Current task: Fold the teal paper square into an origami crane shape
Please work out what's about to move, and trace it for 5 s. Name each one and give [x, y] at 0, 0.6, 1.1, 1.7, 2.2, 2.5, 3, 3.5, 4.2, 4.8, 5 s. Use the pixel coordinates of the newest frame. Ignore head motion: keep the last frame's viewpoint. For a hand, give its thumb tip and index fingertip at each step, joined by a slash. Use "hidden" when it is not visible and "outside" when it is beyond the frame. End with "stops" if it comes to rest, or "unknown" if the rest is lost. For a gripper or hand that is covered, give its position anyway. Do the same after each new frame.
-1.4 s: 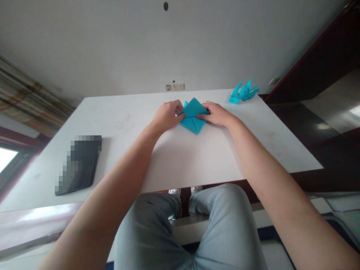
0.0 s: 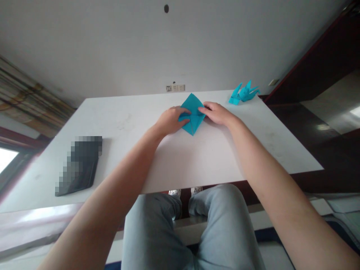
folded teal origami paper: [193, 115] [192, 114] [193, 114] [193, 115] [191, 115] [192, 116] [195, 121] [197, 122] [195, 119] [198, 121] [198, 122]
left hand: [187, 120]/[191, 114] [188, 120]/[194, 107] [189, 122]/[195, 109] [194, 127]/[197, 114] [193, 126]/[194, 111] [194, 117]/[192, 115] [195, 133]/[192, 122] [198, 135]/[194, 116] [180, 114]/[185, 113] [192, 125]/[194, 113] [192, 120]/[194, 113]
right hand: [198, 109]/[199, 113] [201, 113]/[199, 113] [197, 106]/[199, 114] [200, 116]/[195, 115] [195, 114]/[197, 115] [194, 119]/[200, 118] [196, 105]/[201, 109] [201, 96]/[203, 100] [196, 119]/[198, 116] [199, 114]/[197, 104] [199, 113]/[198, 103]

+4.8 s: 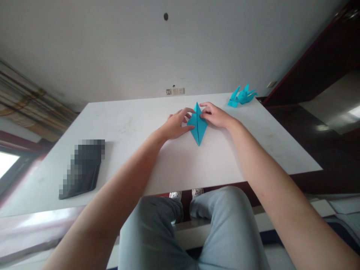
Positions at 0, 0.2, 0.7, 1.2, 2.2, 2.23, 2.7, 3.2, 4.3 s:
folded teal origami paper: [197, 124] [198, 125] [197, 124] [202, 126] [193, 119] [193, 120] [194, 122] [193, 122] [189, 124]
left hand: [192, 128]/[194, 116] [192, 122]/[194, 115] [187, 119]/[190, 117] [193, 125]/[197, 120] [184, 121]/[185, 117] [184, 121]/[186, 117] [190, 123]/[188, 122] [194, 136]/[190, 118] [186, 121]/[185, 118]
right hand: [199, 117]/[197, 107] [199, 115]/[197, 106] [194, 120]/[196, 107] [197, 107]/[199, 106] [196, 120]/[196, 117] [196, 120]/[196, 117] [198, 121]/[196, 118] [195, 121]/[196, 117] [195, 123]/[194, 113]

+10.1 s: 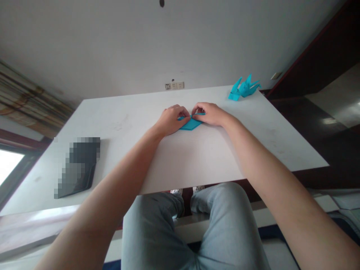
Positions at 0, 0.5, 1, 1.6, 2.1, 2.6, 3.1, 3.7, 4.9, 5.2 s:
folded teal origami paper: [191, 123] [191, 123] [191, 122] [191, 122] [190, 122] [191, 123] [191, 123] [192, 125] [186, 109] [189, 104]
left hand: [188, 119]/[188, 118] [189, 120]/[189, 117] [186, 116]/[187, 117] [185, 118]/[185, 118] [189, 117]/[184, 119] [193, 128]/[191, 123] [190, 122]/[191, 117] [190, 125]/[189, 122] [189, 103]/[183, 102] [186, 93]/[185, 104]
right hand: [194, 118]/[192, 115] [195, 116]/[192, 114] [195, 113]/[192, 113] [194, 113]/[192, 113] [192, 120]/[192, 115] [191, 119]/[192, 114] [190, 116]/[193, 114] [194, 120]/[193, 112] [185, 113]/[189, 114] [187, 103]/[192, 109]

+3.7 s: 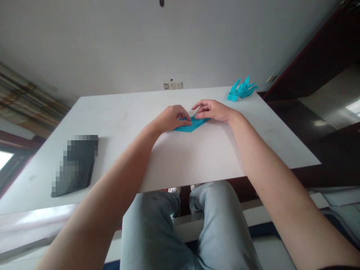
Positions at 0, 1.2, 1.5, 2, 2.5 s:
folded teal origami paper: [192, 124] [186, 108] [189, 104] [189, 99] [188, 100]
left hand: [189, 124]/[189, 121] [189, 102]/[183, 101] [186, 92]/[185, 103] [188, 99]/[184, 105] [187, 98]/[181, 107]
right hand: [194, 119]/[192, 111] [185, 112]/[189, 113] [188, 102]/[192, 109] [188, 101]/[192, 102] [187, 103]/[192, 109]

